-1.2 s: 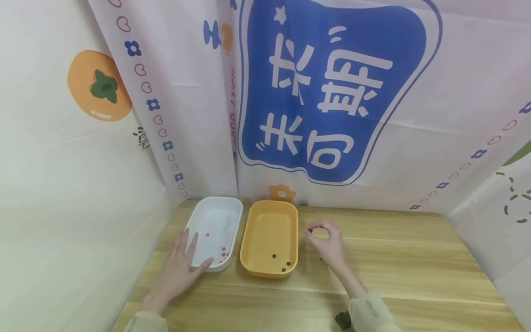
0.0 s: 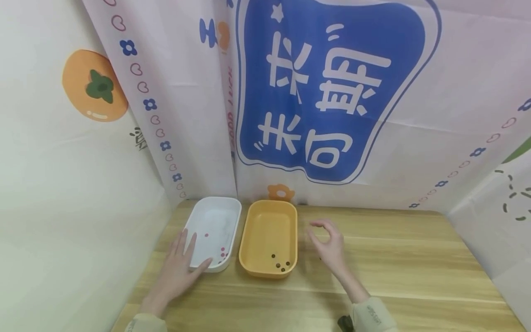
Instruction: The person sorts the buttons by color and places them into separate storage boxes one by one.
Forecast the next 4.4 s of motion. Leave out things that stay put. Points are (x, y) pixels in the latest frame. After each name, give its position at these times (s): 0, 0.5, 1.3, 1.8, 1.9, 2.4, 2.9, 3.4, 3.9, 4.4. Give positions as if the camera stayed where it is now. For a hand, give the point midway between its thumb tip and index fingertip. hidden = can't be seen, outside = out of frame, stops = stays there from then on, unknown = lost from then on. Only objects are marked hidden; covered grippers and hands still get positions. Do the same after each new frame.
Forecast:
small black button: hidden (316, 244) (317, 242) (321, 239) (321, 238) (321, 240) (325, 235) (302, 234) (290, 235) (276, 268)
right hand: (301, 227) (318, 230) (309, 243) (313, 240) (312, 240) (313, 240) (315, 235) (292, 234) (280, 235) (300, 231)

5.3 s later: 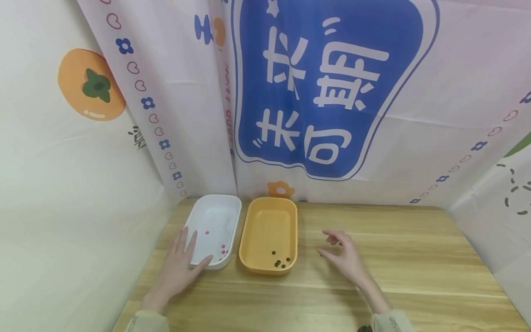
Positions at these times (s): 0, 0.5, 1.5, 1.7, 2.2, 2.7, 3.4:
small black button: (321, 255) (321, 255) (324, 253) (326, 250) (328, 249) (326, 242) (294, 231)
right hand: (313, 240) (314, 251) (317, 252) (318, 251) (320, 249) (313, 242) (283, 231)

